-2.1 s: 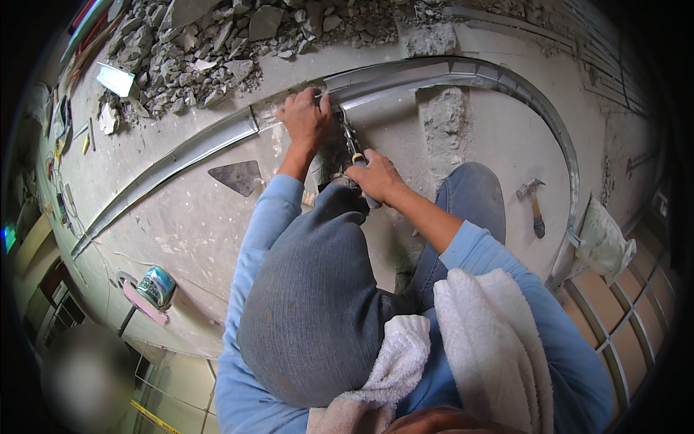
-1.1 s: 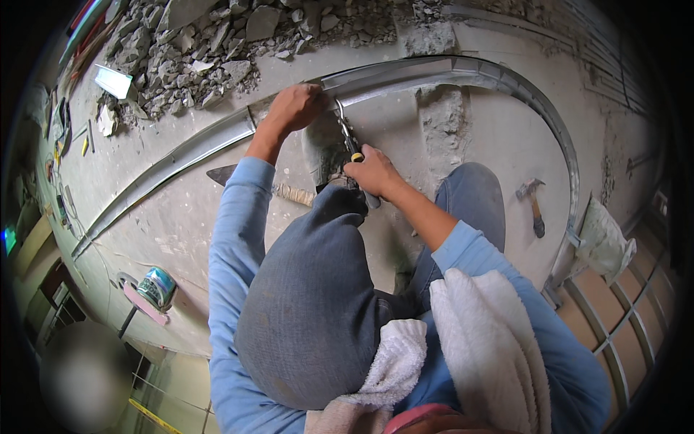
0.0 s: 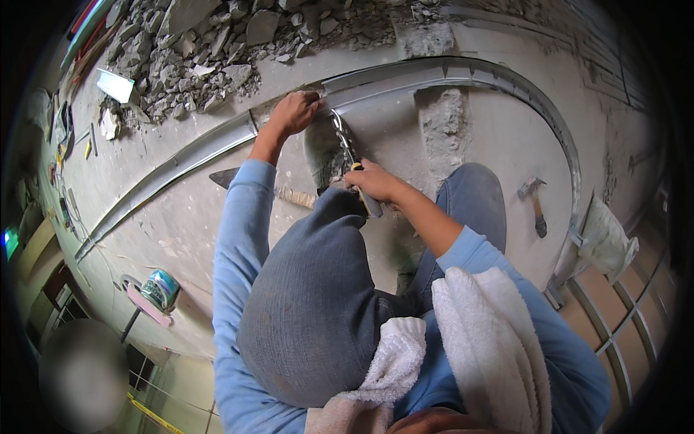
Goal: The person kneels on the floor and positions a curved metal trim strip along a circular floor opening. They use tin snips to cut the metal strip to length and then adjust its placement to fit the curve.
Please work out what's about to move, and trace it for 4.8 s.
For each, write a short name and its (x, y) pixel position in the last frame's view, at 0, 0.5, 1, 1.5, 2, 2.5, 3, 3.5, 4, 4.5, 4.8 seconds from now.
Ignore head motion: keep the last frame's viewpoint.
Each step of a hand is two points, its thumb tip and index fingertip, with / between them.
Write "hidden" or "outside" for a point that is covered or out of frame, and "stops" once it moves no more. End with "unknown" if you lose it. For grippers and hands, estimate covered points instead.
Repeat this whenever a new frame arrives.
yellow-handled tin snips: (354, 161) (370, 169) (375, 166) (400, 79) (364, 56) (337, 54) (329, 57) (334, 64) stops
curved notched metal strip: (503, 78) (501, 78) (503, 78) (496, 70) (443, 67) (431, 72) stops
left hand: (322, 103)/(318, 100) (324, 105)/(315, 104) (335, 124)/(313, 106) (332, 131)/(316, 111) (321, 119)/(324, 104) (325, 134)/(327, 110) (323, 127)/(330, 113) (323, 132)/(331, 109) stops
right hand: (344, 177)/(354, 174) (369, 193)/(371, 171) (377, 193)/(381, 167) (431, 85)/(396, 62) (380, 32)/(351, 45) (347, 25)/(330, 40) (330, 32)/(321, 52) (332, 37)/(326, 59) (330, 36)/(326, 57) (333, 38)/(326, 62) (338, 38)/(329, 59)

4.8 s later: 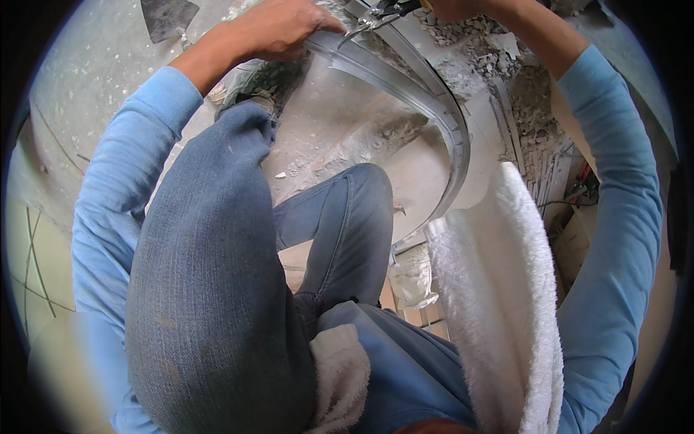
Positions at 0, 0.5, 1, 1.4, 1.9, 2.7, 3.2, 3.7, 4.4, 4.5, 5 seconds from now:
yellow-handled tin snips: (393, 10) (394, 13) (400, 12) (401, 10) (401, 13) (406, 13) (430, 17) (373, 121) (288, 126) (288, 122) (285, 116)
curved notched metal strip: (449, 115) (450, 118) (445, 114) (446, 113) (445, 119) (449, 118) (456, 117) (467, 140) (472, 166) stops
left hand: (303, 41)/(335, 29) (304, 41)/(332, 32) (312, 39)/(337, 33) (315, 41)/(320, 37) (315, 41)/(319, 37) (323, 38)/(323, 36) (315, 33)/(341, 19) (300, 42)/(326, 18) (309, 42)/(322, 29) (308, 42)/(322, 31) (307, 55)/(323, 46)
right hand: (432, 2)/outside (433, 10)/(413, 4) (441, 5)/(428, 3) (439, 1)/(419, 2) (441, 7)/(417, 6) (439, 6)/(424, 4) (476, 26)/(451, 4) (348, 162)/(366, 114) (264, 163)/(291, 120) (265, 157)/(293, 116) (259, 134)/(285, 111)

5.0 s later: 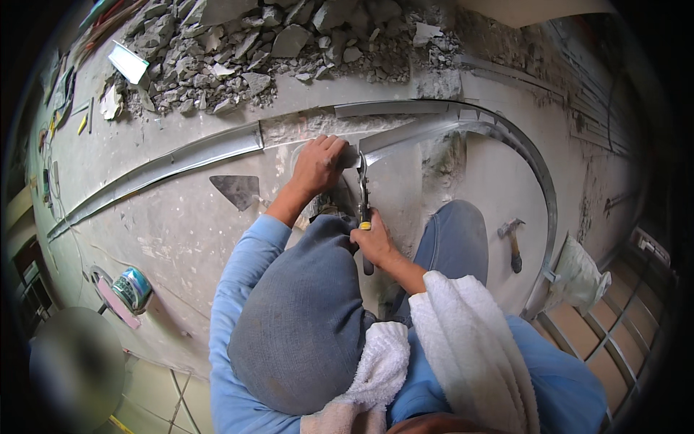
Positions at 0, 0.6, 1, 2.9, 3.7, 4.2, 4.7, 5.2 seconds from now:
yellow-handled tin snips: (364, 213) (372, 211) (370, 214) (384, 191) (375, 192) (385, 200) stops
curved notched metal strip: (504, 129) (503, 128) (506, 132) (490, 124) (479, 120) (505, 129) stops
left hand: (342, 163)/(343, 150) (344, 173)/(342, 150) (340, 179)/(340, 158) (344, 131)/(336, 139) (350, 123)/(344, 132) (349, 133)/(343, 143) (347, 136)/(343, 146) (343, 138)/(336, 145)
right hand: (353, 234)/(364, 210) (364, 233)/(370, 216) (363, 239)/(366, 221) (371, 213)/(369, 200) (369, 197)/(397, 183) (385, 119)/(375, 133) (379, 128)/(374, 133) (376, 134)/(371, 141)

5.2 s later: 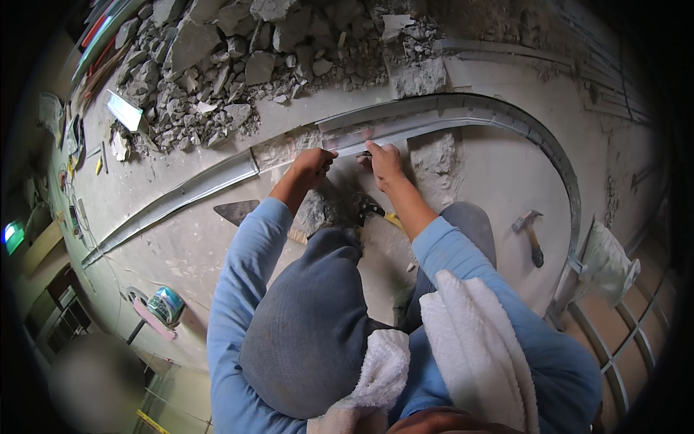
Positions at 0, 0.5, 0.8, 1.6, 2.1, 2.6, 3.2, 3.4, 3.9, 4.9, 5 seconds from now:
yellow-handled tin snips: (381, 213) (381, 213) (381, 213) (381, 213) (381, 213) (381, 213) (368, 214) (368, 213) (366, 205) (360, 239) (363, 237)
curved notched metal strip: (504, 112) (505, 115) (503, 113) (502, 113) (498, 111) (490, 110) (492, 115) (491, 114) (482, 115) (498, 120) (500, 120)
left hand: (335, 150)/(328, 158) (312, 140)/(300, 136) (343, 163)/(323, 126) (330, 156)/(322, 141) (324, 121)/(322, 126) (327, 120)/(336, 135) (314, 116)/(336, 129) (307, 115)/(332, 126) (299, 108)/(334, 114) (350, 128)/(343, 113) (352, 129)/(343, 113)
right hand: (367, 141)/(364, 148) (371, 131)/(368, 137) (372, 127)/(370, 132) (368, 137)/(365, 141) (371, 136)/(370, 139) (359, 192)/(390, 172) (369, 232)/(389, 204) (372, 233)/(389, 206) (389, 221)/(393, 216) (393, 275)/(366, 239) (394, 268)/(370, 226)

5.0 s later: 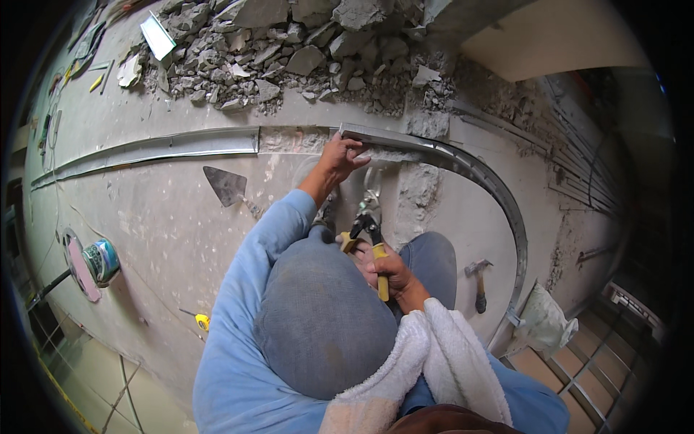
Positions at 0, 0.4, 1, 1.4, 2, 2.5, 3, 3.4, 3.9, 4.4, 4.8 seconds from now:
yellow-handled tin snips: (367, 225) (421, 199) (482, 262) (517, 262) (427, 67) (353, 71) (360, 76) (368, 72) (371, 70) stops
curved notched metal strip: (481, 173) (479, 174) (490, 175) (472, 158) (444, 151) (436, 147) (420, 135) (361, 130) (363, 128) (366, 125) (369, 122)
left hand: (359, 144)/(354, 129) (371, 137)/(363, 133) (367, 134)/(367, 140) (380, 139)/(378, 144) (371, 137)/(377, 149) (353, 138)/(363, 145) (354, 125)/(368, 132) (355, 118)/(373, 127) (356, 114)/(373, 124) (356, 114)/(374, 122) (360, 116)/(378, 121)
right hand: (374, 268)/(354, 230) (402, 224)/(404, 202) (455, 300)/(460, 263) (509, 312)/(505, 272) (465, 73)/(424, 62) (368, 53)/(344, 67) (376, 57)/(354, 70) (384, 53)/(359, 68) (391, 51)/(368, 66) (389, 51)/(367, 60) (390, 49)/(368, 59)

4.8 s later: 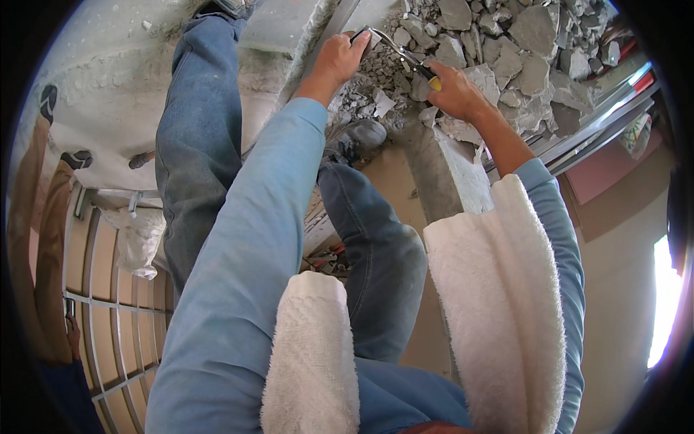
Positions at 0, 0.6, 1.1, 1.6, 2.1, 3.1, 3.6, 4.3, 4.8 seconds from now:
yellow-handled tin snips: (423, 69) (421, 71) (427, 75) (423, 73) (421, 80) (417, 83) (388, 68) (393, 54) (397, 44)
curved notched metal strip: (358, 36) (366, 50) (368, 56) (350, 73) (344, 85) (322, 90) (296, 103) (300, 92) (294, 106)
left hand: (369, 31)/(353, 44) (369, 38)/(360, 47) (366, 44)/(361, 51) (357, 46)/(366, 50) (368, 45)/(363, 68) (354, 36)/(344, 37) (319, 13)/(305, 11) (310, 13)/(295, 12) (308, 21)/(292, 21)
right hand: (430, 94)/(428, 66) (433, 96)/(426, 71) (439, 94)/(433, 66) (431, 93)/(425, 61) (426, 103)/(421, 69) (399, 97)/(406, 87) (358, 83)/(391, 75) outside (469, 66)/(466, 57)

